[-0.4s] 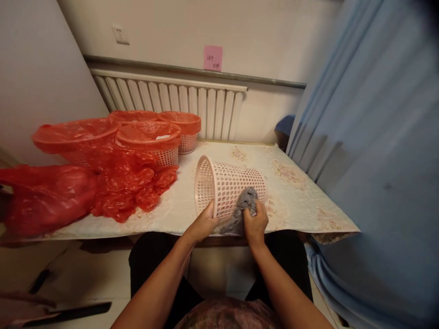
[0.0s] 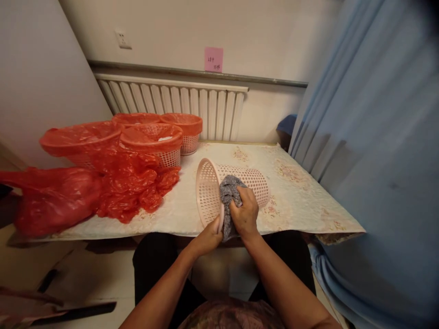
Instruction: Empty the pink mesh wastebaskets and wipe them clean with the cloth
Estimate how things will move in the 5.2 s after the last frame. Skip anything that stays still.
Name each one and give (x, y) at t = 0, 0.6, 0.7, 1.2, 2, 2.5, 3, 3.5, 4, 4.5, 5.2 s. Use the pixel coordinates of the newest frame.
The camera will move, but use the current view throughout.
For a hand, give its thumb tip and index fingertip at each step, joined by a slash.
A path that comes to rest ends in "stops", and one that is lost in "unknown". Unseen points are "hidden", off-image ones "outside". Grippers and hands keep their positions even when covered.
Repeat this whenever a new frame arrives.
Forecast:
pink mesh wastebasket: (230, 192) (229, 193) (229, 194) (232, 190) (234, 190) (241, 195) (241, 194) (241, 196) (240, 195) (240, 198) (238, 198)
gray cloth: (229, 199) (258, 198) (262, 201) (247, 198) (274, 202) (262, 221) (224, 222) (242, 216) (229, 226) (252, 217) (239, 234)
left hand: (223, 235)/(234, 213) (226, 232)/(234, 216) (228, 235)/(238, 220) (248, 233)/(257, 221) (200, 194)/(200, 194) (214, 219)/(214, 221) (214, 226)/(215, 228) (216, 229)/(215, 229) (215, 227)/(215, 231) (230, 222)/(227, 227) (219, 234)/(217, 236)
right hand: (235, 198)/(233, 188) (263, 192)/(265, 185) (268, 195)/(271, 189) (245, 208)/(251, 191) (272, 208)/(274, 199) (266, 205)/(266, 197) (221, 225)/(217, 216) (239, 217)/(235, 214) (217, 217)/(215, 211) (241, 214)/(237, 210) (218, 219)/(216, 212)

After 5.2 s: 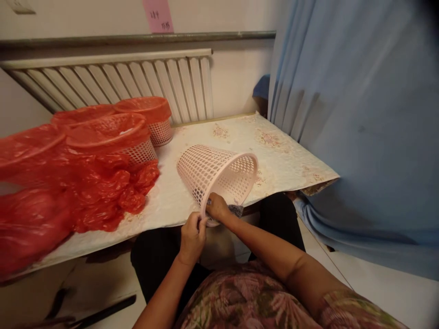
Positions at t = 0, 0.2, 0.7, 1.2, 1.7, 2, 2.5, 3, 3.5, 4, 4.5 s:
gray cloth: (228, 211) (230, 204) (232, 190) (212, 220) (228, 193) (228, 193) (211, 215) (227, 192) (221, 202) (221, 200) (226, 192)
left hand: (204, 219)/(204, 221) (200, 214)/(200, 216) (210, 216)/(209, 218) (198, 215)/(198, 217) (202, 202)/(201, 205) (208, 225)/(206, 222) (196, 215)/(194, 221) (201, 207)/(199, 210) (202, 219)/(201, 222) (198, 206)/(198, 208) (206, 221)/(202, 221)

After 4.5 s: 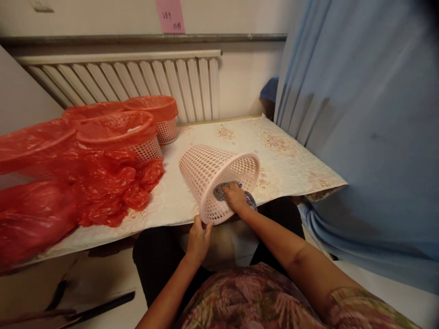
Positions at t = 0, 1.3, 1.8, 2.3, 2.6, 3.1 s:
pink mesh wastebasket: (219, 180) (218, 179) (217, 179) (211, 184) (213, 181) (216, 181)
gray cloth: (230, 193) (229, 188) (218, 206) (223, 199) (226, 196) (222, 203)
left hand: (210, 221)/(206, 221) (210, 217)/(203, 198) (207, 217)/(198, 200) (202, 217)/(201, 198) (203, 211)/(203, 191) (205, 226)/(193, 209)
right hand: (226, 193)/(223, 192) (227, 189)/(224, 187) (214, 199)/(210, 192) unknown

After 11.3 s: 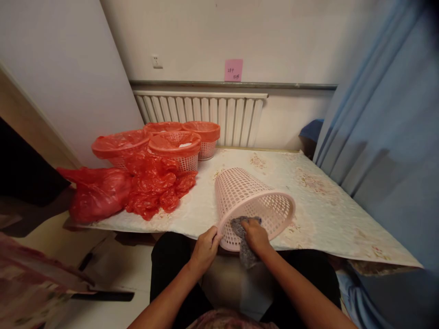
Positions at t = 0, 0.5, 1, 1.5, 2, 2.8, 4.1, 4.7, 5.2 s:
gray cloth: (246, 239) (251, 237) (251, 236) (251, 237) (251, 236) (251, 237) (247, 237) (257, 237) (241, 206)
left hand: (220, 233)/(220, 239) (227, 239)/(225, 243) (227, 243)/(229, 241) (227, 244)/(229, 241) (227, 245)/(228, 243) (227, 245)/(228, 243) (226, 244)/(223, 243) (221, 233)/(220, 238) (225, 230)/(227, 230)
right hand: (247, 231)/(240, 224) (253, 231)/(249, 220) (254, 230)/(250, 220) (253, 230)/(250, 219) (253, 230)/(250, 220) (253, 231)/(250, 220) (248, 231)/(245, 221) (263, 231)/(259, 219) (248, 216)/(239, 206)

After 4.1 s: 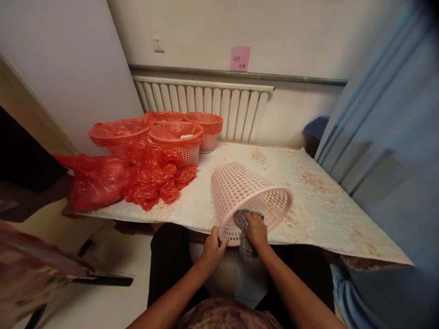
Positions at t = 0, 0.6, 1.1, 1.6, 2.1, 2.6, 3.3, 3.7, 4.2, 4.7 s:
pink mesh wastebasket: (248, 200) (251, 201) (254, 201) (247, 202) (247, 203) (239, 203) (237, 202) (232, 201) stops
gray cloth: (246, 231) (256, 232) (245, 200) (263, 194) (272, 222) (242, 199) (268, 215) (268, 208) (244, 201) (264, 203)
left hand: (226, 238)/(223, 236) (221, 227)/(221, 232) (225, 223)/(228, 224) (222, 228)/(222, 232) (218, 233)/(217, 234) (220, 210)/(226, 193) (211, 220)/(220, 200) (204, 218)/(204, 202) (208, 214)/(219, 195) (205, 220)/(216, 199)
right hand: (247, 225)/(244, 216) (262, 226)/(259, 214) (252, 211)/(243, 201) (270, 198)/(265, 189) (282, 217)/(287, 214) (255, 196)/(247, 189) (274, 213)/(282, 206) (275, 207)/(279, 200) (255, 199)/(246, 191) (270, 204)/(270, 196)

